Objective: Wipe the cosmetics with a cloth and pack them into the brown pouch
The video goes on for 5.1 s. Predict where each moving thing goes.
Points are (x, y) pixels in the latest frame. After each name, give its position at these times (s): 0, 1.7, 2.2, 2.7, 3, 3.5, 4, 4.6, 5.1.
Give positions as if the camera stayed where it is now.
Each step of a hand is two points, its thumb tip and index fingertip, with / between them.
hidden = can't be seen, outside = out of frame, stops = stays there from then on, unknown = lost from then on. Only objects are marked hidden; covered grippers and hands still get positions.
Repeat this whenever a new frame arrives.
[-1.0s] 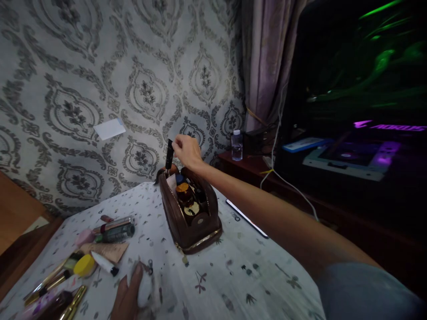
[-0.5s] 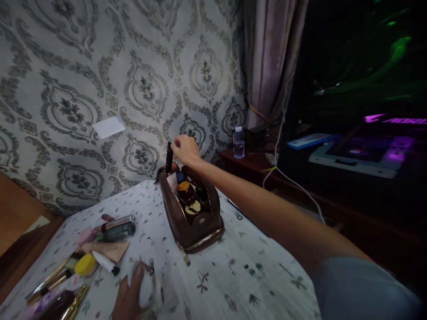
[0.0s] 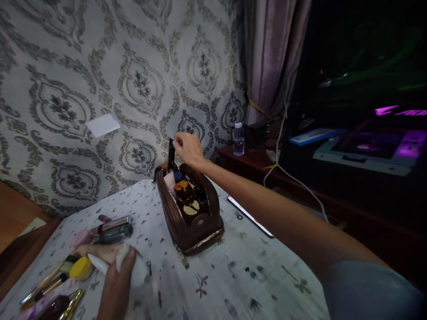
black cosmetic tube: (171, 155) (169, 142) (171, 175) (168, 179) hidden hidden hidden hidden hidden
white wiping cloth: hidden (166, 172) (162, 173) (158, 173) (158, 177) (164, 174) (166, 172) (156, 171) (147, 264)
right hand: (176, 142)/(174, 145) (176, 124)/(172, 128) (174, 162)/(173, 166) (172, 174)/(168, 178) (172, 180)/(169, 181) (177, 189)/(170, 179) (173, 181)/(170, 174) (177, 184)/(170, 177) (158, 207)/(153, 203)

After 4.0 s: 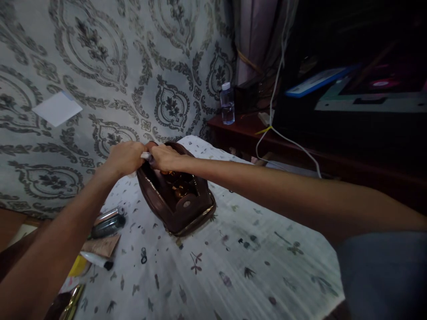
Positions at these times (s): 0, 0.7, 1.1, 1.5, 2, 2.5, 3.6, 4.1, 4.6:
white wiping cloth: (145, 156) (130, 157) (139, 254) (127, 261) (113, 270) (120, 268) (90, 291) (89, 285) hidden
silver bottle with red band: (107, 215) (107, 215) (107, 215) (107, 215) (107, 215) (106, 218) (79, 290) (83, 286) (76, 237)
left hand: (141, 160)/(144, 159) (139, 154)/(137, 150) (139, 257)/(144, 240) (142, 291)/(151, 277) (113, 277)/(123, 271) (115, 274)/(125, 271) (78, 279)/(91, 264) (81, 274)/(95, 261) (86, 227)/(77, 217)
right hand: (154, 165)/(151, 158) (158, 168)/(149, 161) (126, 202)/(123, 197) (130, 271)/(126, 275) (112, 218)/(112, 211) (110, 219)/(115, 214) (89, 299)/(107, 291) (108, 238)/(108, 234) (102, 249)/(115, 248)

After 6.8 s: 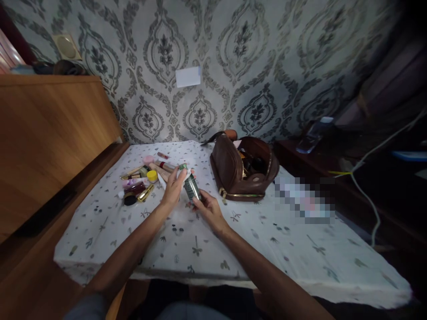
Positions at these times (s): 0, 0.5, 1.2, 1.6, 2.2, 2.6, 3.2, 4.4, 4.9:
white wiping cloth: (183, 175) (182, 191) (185, 201) (166, 208) (187, 203) (161, 218) (185, 205) (184, 219) (222, 197)
dark green bottle: (191, 187) (191, 182) (191, 198) (183, 202) (190, 199) (179, 207) (190, 201) (209, 224) (311, 187)
left hand: (186, 169)/(188, 166) (190, 194)/(191, 182) (191, 207)/(196, 192) (172, 214)/(176, 196) (196, 207)/(194, 185) (167, 224)/(170, 201) (193, 211)/(190, 190) (194, 212)/(196, 210) (237, 190)/(229, 186)
right hand: (192, 198)/(189, 192) (196, 194)/(192, 189) (198, 196)/(197, 194) (196, 195)/(199, 197) (193, 201)/(192, 195) (193, 198)/(194, 195) (193, 203)/(192, 197) (223, 216)/(220, 219) (333, 187)/(319, 177)

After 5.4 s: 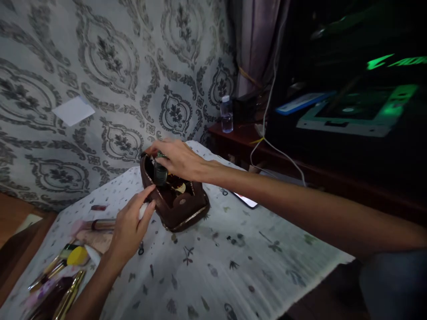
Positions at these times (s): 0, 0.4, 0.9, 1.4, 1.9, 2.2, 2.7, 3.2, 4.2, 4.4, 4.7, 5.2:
white wiping cloth: (143, 212) hidden hidden hidden hidden hidden hidden hidden (124, 271) (125, 279) hidden hidden
left hand: (153, 202)/(154, 187) (153, 203)/(155, 186) (154, 205)/(154, 187) (154, 209)/(152, 186) (153, 211)/(152, 189) (138, 236)/(135, 215) (127, 280)/(134, 263) (115, 275)/(121, 267) (121, 277)/(124, 270) (122, 284)/(124, 278) (124, 289)/(127, 280) (126, 290)/(131, 276)
right hand: (159, 159)/(151, 156) (153, 169)/(144, 164) (154, 171)/(148, 172) (157, 165)/(152, 163) (158, 169)/(156, 172) (155, 164)/(149, 162) (109, 234)/(110, 236) (116, 227)/(114, 218) (104, 248)/(105, 237) (95, 258)/(97, 245) (96, 255)/(83, 246) (71, 254)/(75, 243)

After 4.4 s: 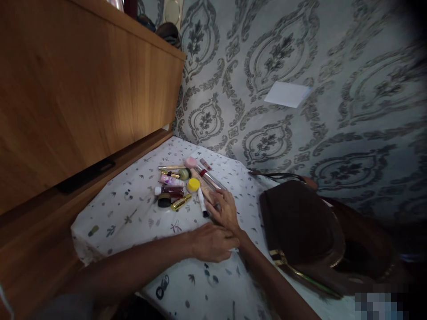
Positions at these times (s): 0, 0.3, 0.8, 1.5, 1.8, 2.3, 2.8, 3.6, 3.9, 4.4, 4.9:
white wiping cloth: (234, 250) hidden hidden hidden hidden hidden (227, 223) (227, 214) (216, 213) (207, 210) (211, 205)
beige concealer tube with silver cap: (171, 167) (171, 167) (171, 167) (171, 167) (171, 167) (170, 165) (203, 166) (236, 237) (229, 234) (223, 233) (244, 238)
left hand: (230, 251)/(231, 247) (231, 256)/(233, 252) (231, 258)/(234, 251) (231, 255)/(232, 249) (231, 253)/(233, 249) (230, 253)/(232, 249) (227, 224)/(232, 225) (240, 216)/(232, 204) (225, 200)/(222, 207) (217, 194)/(214, 209) (213, 186)/(218, 197)
right hand: (206, 201)/(208, 193) (203, 198)/(200, 182) (183, 174)/(186, 169) (186, 177)/(187, 174) (187, 175)/(186, 173) (176, 167)/(175, 166) (206, 173)/(204, 182) (226, 232)/(221, 241) (219, 236)/(215, 236) (220, 238)/(210, 242) (238, 232)/(221, 230)

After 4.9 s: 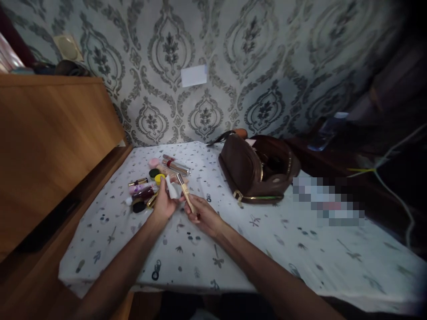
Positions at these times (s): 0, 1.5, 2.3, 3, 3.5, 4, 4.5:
white wiping cloth: (171, 188) (171, 191) (169, 190) (170, 194) (167, 191) (181, 198) (177, 196)
beige concealer tube with silver cap: (187, 196) (184, 199) (181, 197) (186, 192) (178, 197) (184, 208) (173, 210)
left hand: (165, 173)/(174, 179) (168, 175)/(175, 180) (167, 177)/(171, 182) (171, 180)/(176, 182) (165, 175)/(172, 181) (188, 186)/(189, 186) (183, 184)/(182, 186)
right hand: (187, 194)/(180, 200) (185, 205)/(183, 202) (182, 204)/(181, 204) (195, 191)/(194, 193) (181, 205)/(179, 204) (181, 203)/(183, 212) (185, 201)/(186, 210)

